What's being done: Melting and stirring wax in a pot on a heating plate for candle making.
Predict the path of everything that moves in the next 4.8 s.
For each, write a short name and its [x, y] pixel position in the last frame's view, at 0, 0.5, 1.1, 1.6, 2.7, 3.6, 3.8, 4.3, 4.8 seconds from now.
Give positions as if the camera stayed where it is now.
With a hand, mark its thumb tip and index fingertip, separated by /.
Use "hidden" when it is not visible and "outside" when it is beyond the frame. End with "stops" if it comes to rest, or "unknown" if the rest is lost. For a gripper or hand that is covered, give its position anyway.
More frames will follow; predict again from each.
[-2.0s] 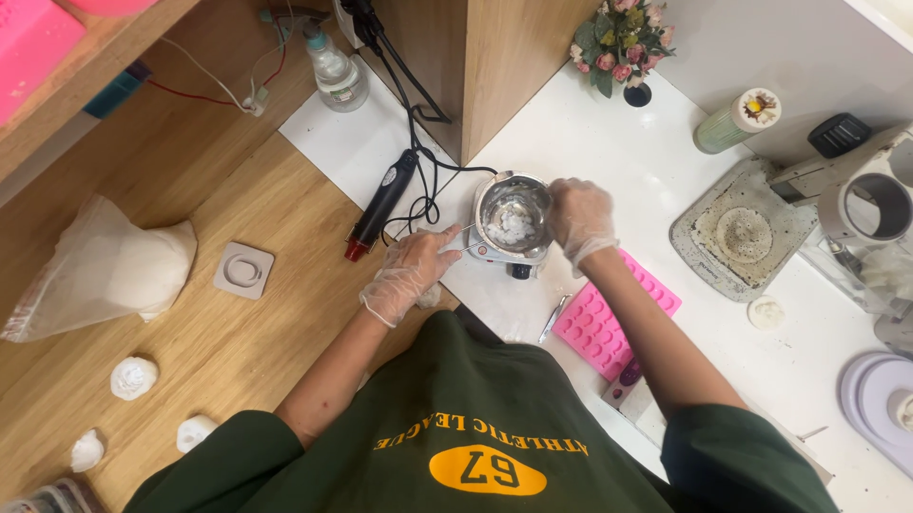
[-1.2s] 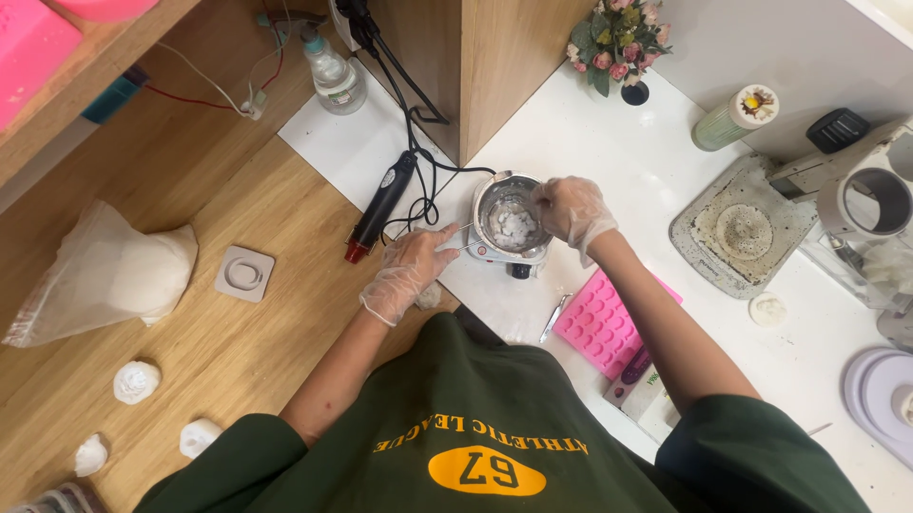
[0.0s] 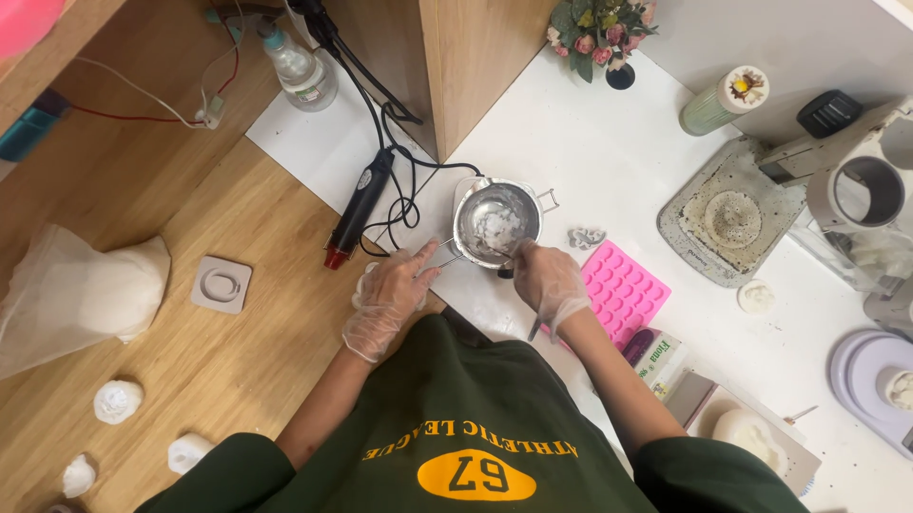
thin metal stirring spoon: [505, 255] [502, 257] [511, 255] [530, 226] [525, 256] [502, 225] [518, 230] [518, 230] [521, 239]
right hand: [521, 258]/[520, 257] [512, 267]/[511, 264] [522, 264]/[522, 259] [548, 221]/[553, 234] [535, 260]/[526, 258] [515, 245]/[519, 228] [536, 238]/[533, 235] stops

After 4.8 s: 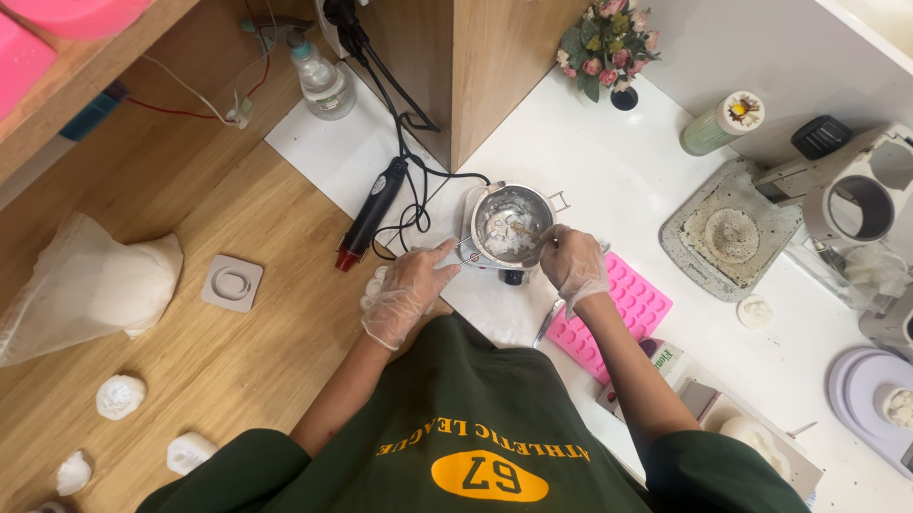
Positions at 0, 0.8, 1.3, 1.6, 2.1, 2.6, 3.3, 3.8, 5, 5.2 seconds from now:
thin metal stirring spoon: [536, 239] [535, 235] [538, 212] [533, 209] [526, 208] [525, 226] [520, 238] [530, 242] [538, 233] [536, 232]
right hand: [553, 244]/[545, 240] [557, 240]/[552, 240] [551, 220]/[547, 207] [543, 214]/[546, 209] [543, 209]/[546, 201] [529, 251]/[548, 228] [535, 244]/[535, 244] [547, 244]/[544, 243] [557, 233]/[553, 233] [552, 235]/[549, 232]

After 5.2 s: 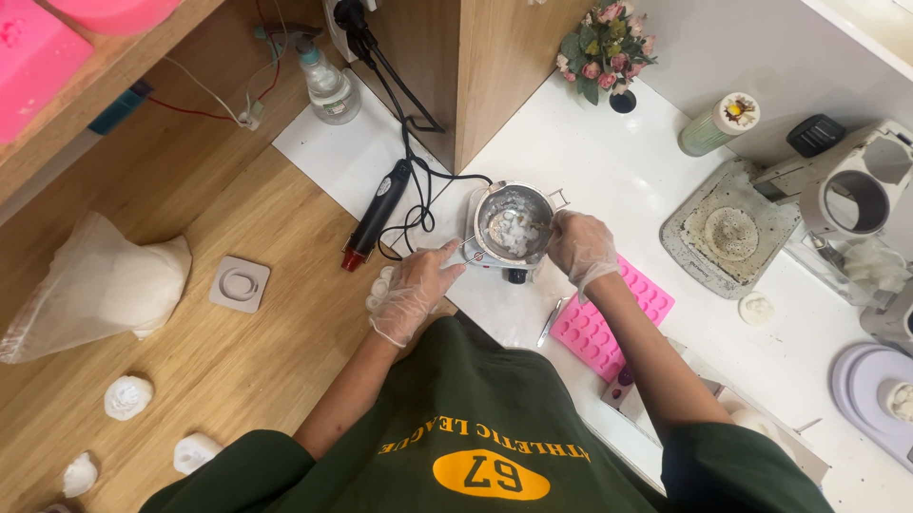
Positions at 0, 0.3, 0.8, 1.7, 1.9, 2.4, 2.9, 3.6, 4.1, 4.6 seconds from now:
thin metal stirring spoon: [544, 229] [542, 233] [544, 225] [544, 217] [538, 249] [529, 235] [530, 238] [524, 233] stops
right hand: [560, 233]/[556, 230] [561, 237]/[554, 237] [564, 230]/[558, 231] [563, 224]/[565, 226] [557, 250]/[548, 249] [550, 240]/[541, 238] [552, 243]/[545, 240] [545, 238]/[539, 236] stops

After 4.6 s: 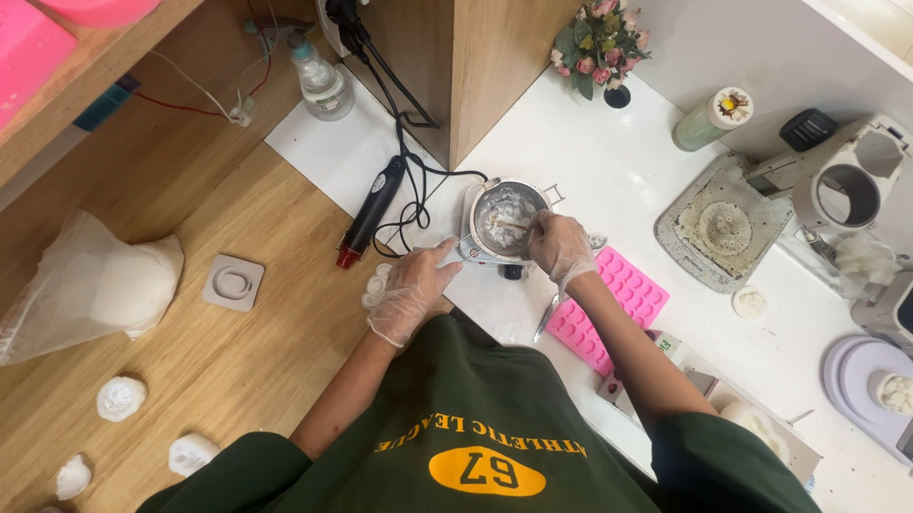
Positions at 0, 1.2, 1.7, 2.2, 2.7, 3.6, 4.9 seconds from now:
thin metal stirring spoon: [518, 225] [534, 218] [533, 226] [535, 221] [540, 227] [545, 212] [539, 221]
right hand: [542, 231]/[534, 229] [555, 226]/[548, 221] [555, 233]/[547, 229] [557, 229]/[551, 224] [560, 232]/[552, 230] [565, 222]/[560, 219] [549, 222]/[559, 224]

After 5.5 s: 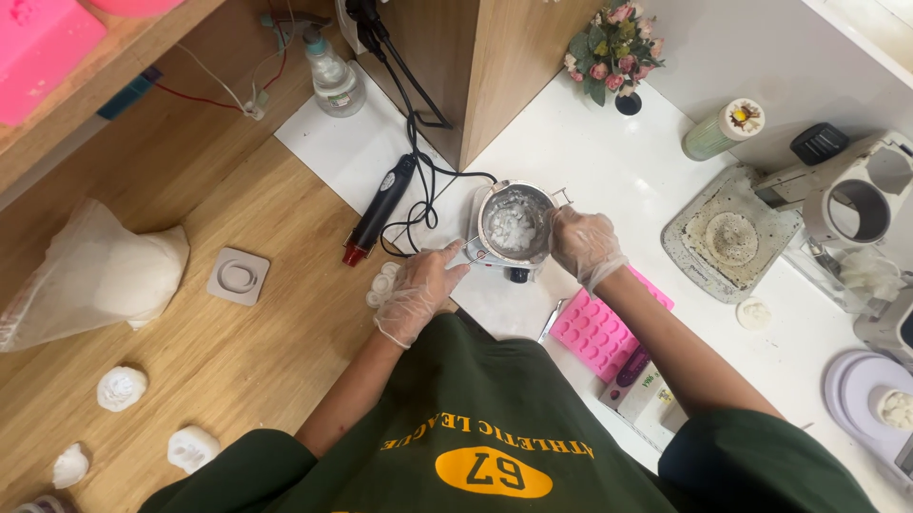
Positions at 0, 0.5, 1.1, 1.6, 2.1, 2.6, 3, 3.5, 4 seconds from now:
thin metal stirring spoon: [546, 219] [552, 211] [534, 211] [536, 208] [531, 227] [546, 225] [544, 224] [525, 237] [528, 231]
right hand: [553, 218]/[560, 222] [564, 217]/[566, 213] [539, 214]/[544, 214] [550, 210]/[543, 207] [549, 230]/[537, 222] [559, 228]/[559, 233] [560, 228]/[555, 226] [540, 239]/[539, 236] [546, 220]/[548, 224]

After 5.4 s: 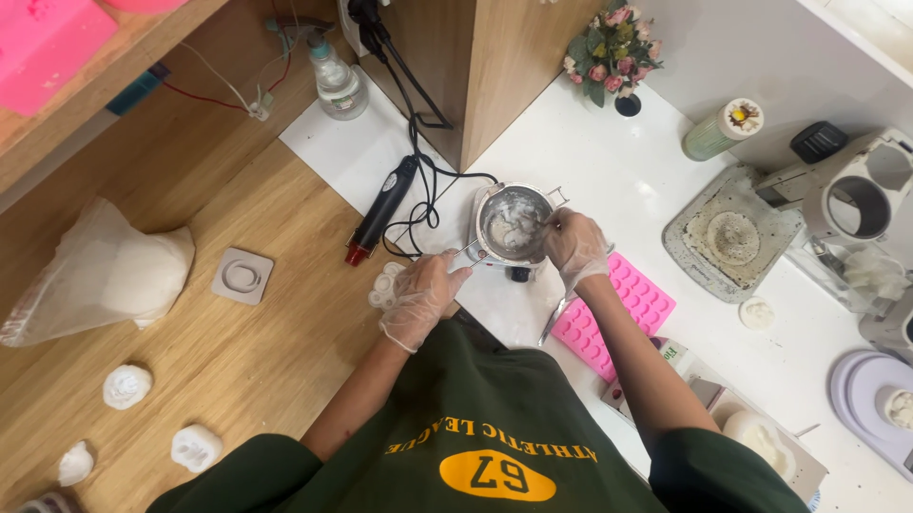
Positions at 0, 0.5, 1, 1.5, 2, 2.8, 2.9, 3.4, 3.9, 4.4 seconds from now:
thin metal stirring spoon: [536, 224] [531, 231] [534, 239] [523, 243] [539, 234] [539, 234] [539, 234] [527, 227] [515, 219] [490, 215]
left hand: [467, 272]/[450, 252] [467, 272]/[449, 253] [467, 273]/[449, 253] [467, 273]/[448, 254] [466, 274]/[445, 251] [442, 287]/[414, 261] [436, 289]/[406, 263] [577, 261]/[596, 242] [509, 212]/[507, 216] [468, 221]/[470, 222]
right hand: [554, 230]/[548, 226] [544, 237]/[542, 235] [552, 245]/[548, 241] [539, 239]/[539, 241] [583, 232]/[594, 224] [519, 276]/[510, 278] [521, 279]/[513, 283] [540, 311]/[534, 309] [548, 316]/[541, 314] [446, 263]/[423, 263]

